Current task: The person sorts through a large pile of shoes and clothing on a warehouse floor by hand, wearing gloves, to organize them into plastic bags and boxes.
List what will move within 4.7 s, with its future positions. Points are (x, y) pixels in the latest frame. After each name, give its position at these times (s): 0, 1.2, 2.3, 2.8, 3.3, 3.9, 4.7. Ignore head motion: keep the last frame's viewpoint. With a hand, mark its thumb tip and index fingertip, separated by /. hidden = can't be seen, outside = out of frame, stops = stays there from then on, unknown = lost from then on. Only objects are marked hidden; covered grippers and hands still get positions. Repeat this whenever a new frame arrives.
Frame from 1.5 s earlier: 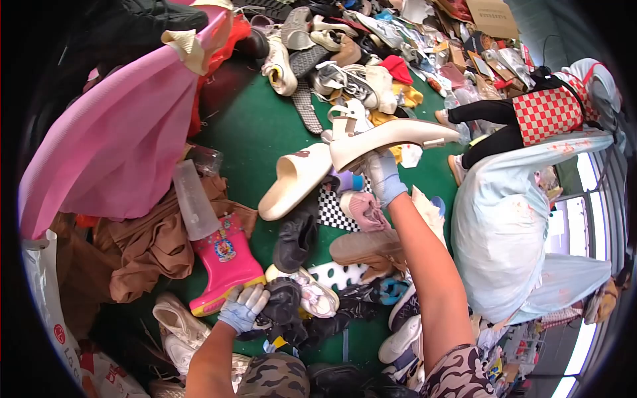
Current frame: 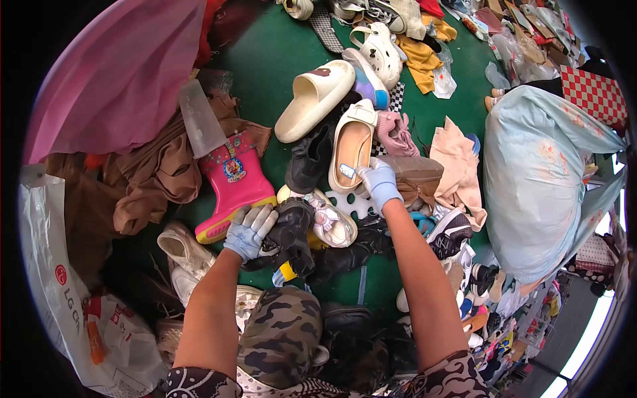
cream block-heel shoe: (352, 146) (369, 146) (372, 147) (372, 147) (372, 147) (394, 168) (379, 164)
left hand: (275, 248)/(274, 213) (276, 245)/(275, 212) (278, 249)/(274, 212) (281, 247)/(271, 213) (394, 213)/(405, 176) (402, 190)/(411, 180) (382, 159)/(408, 172)
right hand: (356, 169)/(356, 166) (380, 159)/(380, 164) (352, 268)/(372, 256) stops

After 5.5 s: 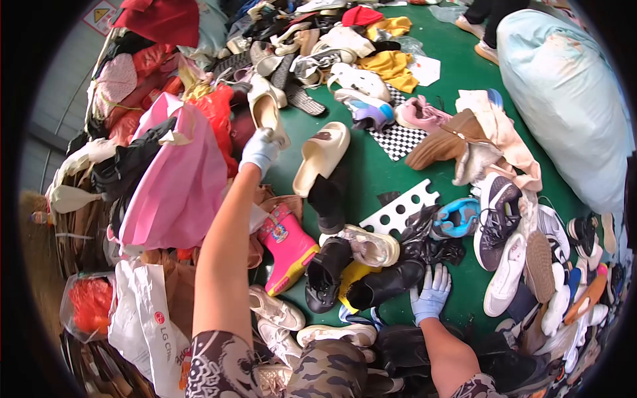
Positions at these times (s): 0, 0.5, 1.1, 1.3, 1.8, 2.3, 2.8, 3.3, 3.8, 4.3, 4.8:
cream block-heel shoe: (267, 107) (269, 152) stops
black lace-up ankle boot: (326, 274) (326, 274) (326, 274) (326, 274) (338, 270) (365, 220) stops
white lace-up sneaker: hidden hidden (361, 378) (361, 378) (361, 378) (361, 378) (350, 373) (357, 367) (449, 285) (469, 244) (469, 244)
pale pink sneaker: hidden hidden (341, 361) (341, 361) (341, 361) (341, 361) (341, 361) (341, 361) (341, 361) (364, 334) (329, 235)
cream checkered sneaker: (336, 335) (336, 335) (336, 335) (336, 335) (336, 335) (336, 335) (336, 335) (336, 335) (336, 335) (346, 333) (356, 331)
tall black lace-up boot: hidden hidden hidden hidden hidden hidden (472, 395) (472, 395) (472, 395) (482, 376) (496, 363)
left hand: (278, 141)/(275, 132) (296, 227)/(292, 213) (307, 347)/(297, 333) (307, 347)/(297, 333) unknown
right hand: (414, 287)/(430, 266) (415, 286)/(430, 266) (416, 291)/(428, 270) (368, 306)/(365, 289) (350, 295)/(332, 281) (335, 381)/(330, 362) (357, 395)/(341, 381) (353, 392)/(340, 380) (439, 352)/(434, 345) (416, 390)/(417, 378) (434, 386)/(433, 371)

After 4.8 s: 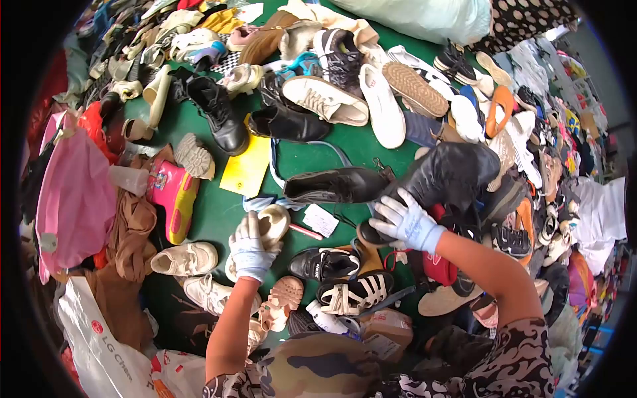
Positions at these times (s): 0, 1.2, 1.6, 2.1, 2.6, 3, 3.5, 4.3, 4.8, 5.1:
cream checkered sneaker: (267, 231) (215, 220) (215, 220) (215, 220) (215, 220) (215, 220) (215, 220) (215, 220) hidden hidden
tall black lace-up boot: (438, 181) (429, 144) (429, 144) (429, 144) (429, 144) (429, 144) (429, 144) (429, 144) (434, 110) (399, 24)
white strappy sandal: (355, 295) (312, 226) (318, 212) stops
white bottle with blue label: (326, 318) hidden (317, 306) (324, 314) (334, 245) (352, 256) hidden hidden hidden hidden
flattened cardboard box: (383, 333) (383, 333) (385, 329) (386, 324) (389, 330) (414, 302) (433, 288) hidden hidden hidden
dark gray thick-soled sneaker: hidden hidden hidden hidden hidden hidden (498, 196) (498, 196) (498, 196) (478, 122)
left hand: (277, 243)/(248, 209) (350, 328)/(356, 314) (357, 332)/(368, 306) (319, 326)/(328, 301) (344, 261)/(328, 240) (342, 239)/(361, 247) (372, 228)/(377, 231) (389, 178)/(395, 143) (435, 155)/(449, 143) (426, 30)/(412, 23)
right hand: (394, 244)/(373, 221) (340, 241)/(333, 221) (396, 328)/(370, 310) (394, 319)/(388, 299) (389, 338)/(385, 315) (428, 311)/(415, 286) (436, 290)/(422, 253) (496, 232)/(518, 212) (510, 183)/(518, 171) (496, 94)/(498, 95)

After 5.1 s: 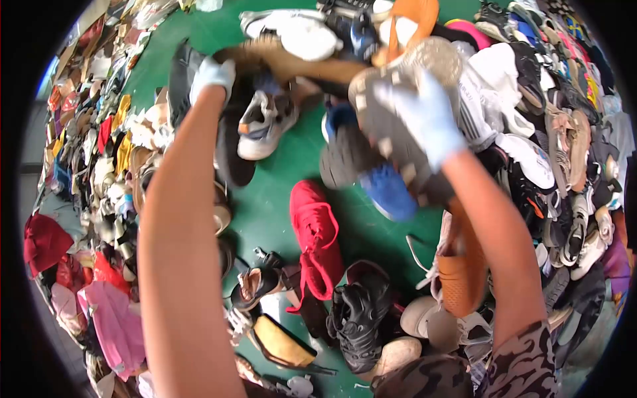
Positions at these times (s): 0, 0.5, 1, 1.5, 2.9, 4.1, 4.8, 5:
tall black lace-up boot: (194, 90) (178, 71) (178, 71) hidden hidden hidden hidden hidden
orange knit shoe: (410, 25) (410, 25) (410, 25) hidden (359, 1) outside stops
dark gray thick-soled sneaker: (398, 134) (382, 119) hidden hidden (361, 131) stops
beige cloth: hidden hidden hidden hidden (402, 12) (310, 116) (149, 10) (162, 36)
small white shoe: (526, 159) (526, 159) (526, 159) (526, 159) (526, 159) (526, 159) (526, 156) (522, 144)
left hand: (230, 58)/(216, 61) (162, 325)/(149, 304) (188, 264)/(186, 248) (247, 127)/(257, 134) (385, 37)/(386, 19) (258, 99)/(278, 61) (182, 20)/(193, 20) (349, 67)/(341, 48)
right hand: (382, 89)/(403, 74) (361, 62)/(383, 51) (353, 68)/(372, 72) (336, 145)/(358, 113) (299, 200)/(285, 186) (325, 118)/(327, 106) (519, 144)/(546, 163) (465, 105)/(498, 106)

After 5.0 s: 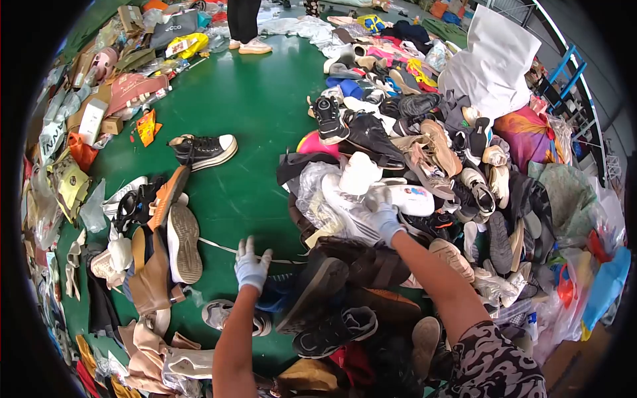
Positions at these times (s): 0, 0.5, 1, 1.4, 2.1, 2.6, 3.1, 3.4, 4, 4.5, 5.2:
small white shoe: (406, 199) (210, 71) stops
clear plastic bag: (328, 202) (271, 169) (259, 166) (275, 122) (537, 206) (364, 172) (344, 214) (547, 132) (538, 282) (494, 156) (616, 228)
white sneaker with gray stripes: (353, 214) (323, 195) (285, 171) (253, 150) hidden hidden hidden (354, 215) (354, 215) (370, 223) (393, 234)
left hand: (268, 253)/(249, 238) (253, 227)/(233, 219) (243, 222)/(227, 210) (246, 220)/(228, 211) (245, 217)/(228, 210) (316, 236)/(303, 202) (257, 292)/(252, 283) (308, 255)/(277, 220) (315, 257)/(278, 237) (479, 257)/(467, 228) (429, 259)/(418, 234)
right hand: (356, 214)/(375, 191) (255, 168)/(262, 148) (257, 179)/(272, 156) (299, 104)/(293, 104) (599, 144)/(594, 140) (309, 207)/(289, 176) (349, 230)/(346, 218) (454, 167)/(443, 128) (377, 271)/(374, 226) (491, 171)/(477, 162) (563, 296)/(564, 290)

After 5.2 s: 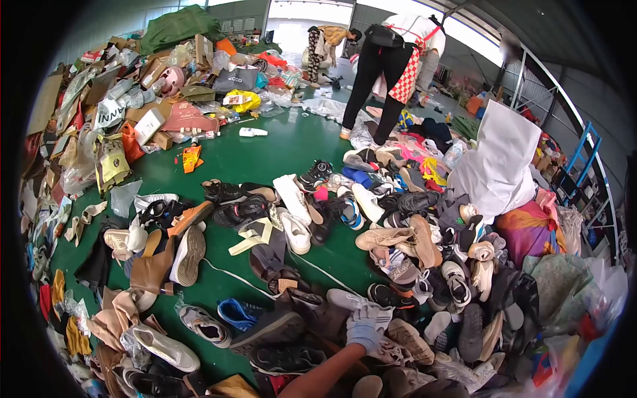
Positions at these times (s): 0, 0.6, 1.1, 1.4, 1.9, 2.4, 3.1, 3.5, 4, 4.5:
orange knit shoe: (336, 358) (336, 358) (336, 358) (336, 358) (327, 356) (320, 357) (317, 318) stops
dark gray thick-soled sneaker: (269, 331) (269, 331) (269, 331) (269, 331) (269, 331) (269, 331) (288, 343) (281, 353) stops
brown strap sandal: hidden (264, 253) (235, 266) stops
black sneaker and flat cream shoe bunch: hidden (432, 352) (421, 338) (414, 310) (351, 249) stops
black sneaker with white trim: (289, 359) (289, 359) (289, 359) (273, 370) (159, 386) stops
gray fabric piece: (267, 254) (267, 254) (267, 254) (267, 254) (267, 254) (267, 254) (267, 254) (267, 254) (274, 241) (271, 243)
left hand: (381, 330)/(375, 306) (316, 265)/(313, 259) (352, 364)/(356, 340) (338, 378)/(345, 355) (270, 374)/(263, 346) (214, 297)/(199, 274) (285, 364)/(265, 335) (237, 349)/(233, 347) (310, 263)/(293, 247) (285, 253)/(272, 248)
right hand: (531, 380)/(535, 375) outside/(465, 390) (428, 349)/(431, 338) (428, 319)/(427, 309) (354, 364)/(344, 343) (342, 373)/(334, 348) (338, 329)/(336, 318) (312, 302)/(309, 289) (316, 310)/(323, 311) (310, 316)/(316, 317)

